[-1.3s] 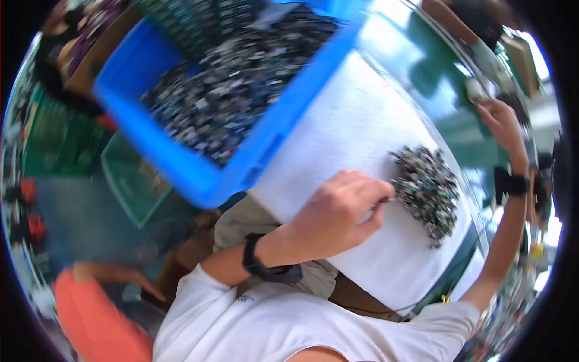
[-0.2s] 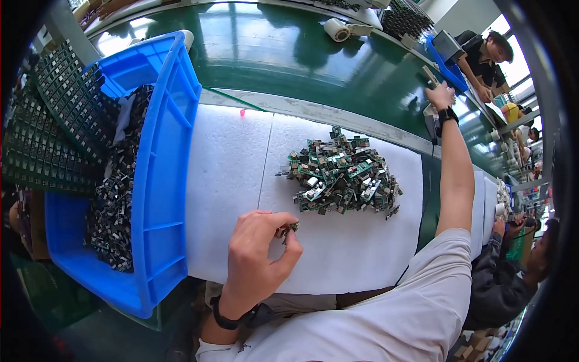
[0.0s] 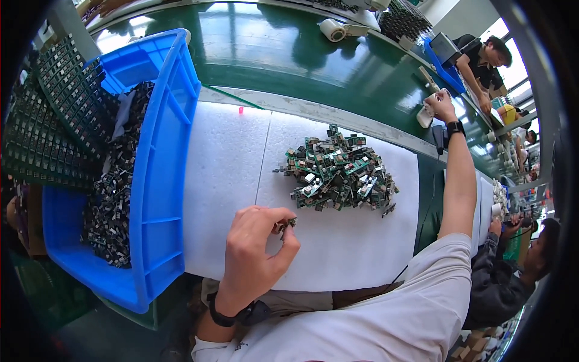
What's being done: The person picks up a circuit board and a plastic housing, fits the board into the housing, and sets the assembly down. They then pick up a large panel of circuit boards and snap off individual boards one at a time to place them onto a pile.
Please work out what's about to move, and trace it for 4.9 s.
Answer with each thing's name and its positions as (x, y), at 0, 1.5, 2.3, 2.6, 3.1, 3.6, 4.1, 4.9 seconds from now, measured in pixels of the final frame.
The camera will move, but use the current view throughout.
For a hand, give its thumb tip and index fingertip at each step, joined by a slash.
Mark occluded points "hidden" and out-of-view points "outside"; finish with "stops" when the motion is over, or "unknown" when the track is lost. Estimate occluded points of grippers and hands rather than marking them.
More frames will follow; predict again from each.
cream plastic fan housing: (427, 105) (263, 233) (267, 233) (271, 230) (272, 231) (270, 230) (268, 241) (266, 241)
small green circuit board: (286, 225) (232, 262) (235, 261) (246, 257) (252, 256) (256, 254) (254, 250) (252, 243)
left hand: (284, 230)/(288, 219) (244, 266)/(236, 257) (234, 268)/(226, 254) (242, 269)/(237, 249) (244, 266)/(244, 249) (250, 265)/(249, 254) (249, 260)/(248, 244) (248, 255)/(244, 236)
right hand: (424, 96)/(433, 90) (270, 261)/(254, 250) (268, 255)/(257, 252) (269, 253)/(261, 251) (273, 251)/(265, 250) (269, 252)/(266, 245) (278, 253)/(272, 249) (274, 237)/(267, 233)

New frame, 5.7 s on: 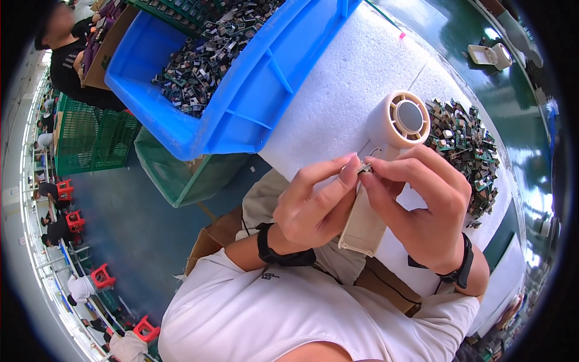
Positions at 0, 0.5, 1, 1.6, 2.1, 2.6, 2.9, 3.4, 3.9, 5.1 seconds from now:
cream plastic fan housing: (385, 154) (384, 152) (339, 187) (512, 86) (491, 53) stops
small green circuit board: (364, 168) (359, 167) (291, 176) hidden hidden hidden hidden hidden hidden hidden
left hand: (348, 178)/(356, 161) (344, 175)/(351, 157) (305, 185)/(301, 165) (396, 176)/(402, 147) (384, 178)/(392, 161) (392, 198)/(398, 157) (493, 294)/(528, 199) (508, 311)/(518, 282) (515, 294)/(524, 270) unknown
right hand: (375, 177)/(377, 163) (381, 177)/(379, 157) (385, 172)/(385, 117) (529, 103)/(526, 102) (540, 137)/(531, 130) unknown

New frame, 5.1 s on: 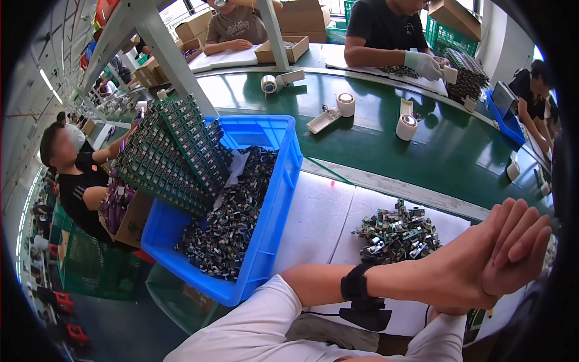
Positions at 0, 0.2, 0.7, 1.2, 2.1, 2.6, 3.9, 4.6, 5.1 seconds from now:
left hand: (500, 290)/(520, 232) (496, 287)/(515, 227) (493, 277)/(507, 209) (491, 276)/(505, 214) (494, 271)/(507, 217) (492, 269)/(507, 209) (494, 272)/(507, 218) (496, 271)/(504, 210) (492, 269)/(504, 215)
right hand: (547, 228)/(517, 264) (543, 220)/(514, 254) (539, 197)/(515, 231) (539, 198)/(514, 234) (537, 195)/(513, 230) (536, 189)/(510, 223) unknown

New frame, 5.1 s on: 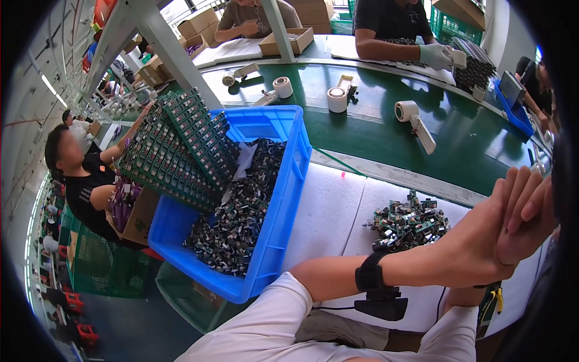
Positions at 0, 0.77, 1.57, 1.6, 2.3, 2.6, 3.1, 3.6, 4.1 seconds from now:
cream plastic fan housing: hidden hidden hidden hidden (518, 171) (524, 177) (495, 119) (450, 137) (392, 161)
left hand: (506, 263)/(518, 206) (511, 257)/(529, 203) (440, 229)/(438, 187) (417, 230)/(412, 192) (364, 254)/(350, 222) (365, 249)/(357, 221) (366, 233)/(360, 211) (364, 238)/(364, 222) (348, 230)/(347, 219)

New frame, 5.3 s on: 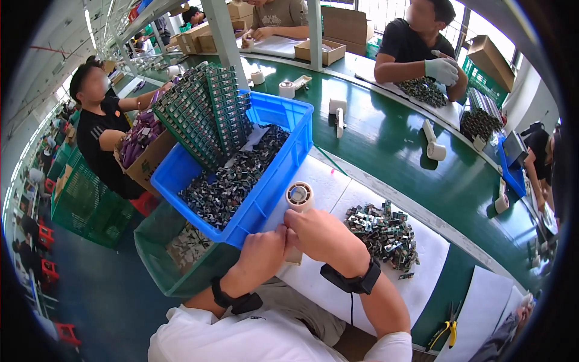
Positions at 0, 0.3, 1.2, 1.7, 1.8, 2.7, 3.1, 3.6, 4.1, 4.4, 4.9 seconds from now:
cream plastic fan housing: (298, 210) (303, 216) (299, 212) (304, 220) (306, 217) (314, 211) stops
small green circuit board: hidden hidden hidden (272, 250) (276, 244) (292, 217) (294, 214) (300, 219) (301, 226) stops
left hand: (289, 239)/(280, 238) (290, 239)/(282, 239) (281, 236)/(274, 236) (280, 247)/(280, 237) (284, 248)/(287, 238) (291, 223)/(291, 209) (291, 218)/(292, 205) (295, 225)/(297, 209) (295, 232)/(302, 220) stops
right hand: (291, 232)/(294, 226) (294, 240)/(297, 233) (291, 235)/(288, 231) (296, 232)/(295, 226) (297, 227)/(297, 221) (304, 221)/(304, 215) (312, 214)/(311, 209) (313, 220)/(312, 216) (313, 225)/(313, 218) (314, 228)/(313, 223) (310, 228)/(310, 222)

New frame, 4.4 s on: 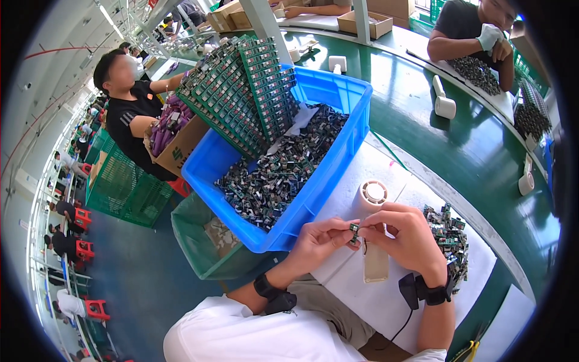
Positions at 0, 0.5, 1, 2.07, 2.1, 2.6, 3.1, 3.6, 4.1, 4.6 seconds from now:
cream plastic fan housing: (374, 217) (370, 215) (367, 218) (369, 222) (368, 222) (365, 228) stops
small green circuit board: (354, 232) (351, 229) (353, 232) (342, 238) (338, 234) (342, 233) stops
left hand: (348, 237)/(358, 226) (345, 236)/(354, 222) (345, 238)/(353, 225) (338, 236)/(341, 223) stops
right hand: (367, 234)/(367, 227) (363, 233)/(363, 226) (359, 255)/(369, 238) (354, 241)/(354, 234) (354, 241)/(353, 234) (353, 251)/(346, 238) (358, 233)/(354, 224) (360, 232)/(356, 220) stops

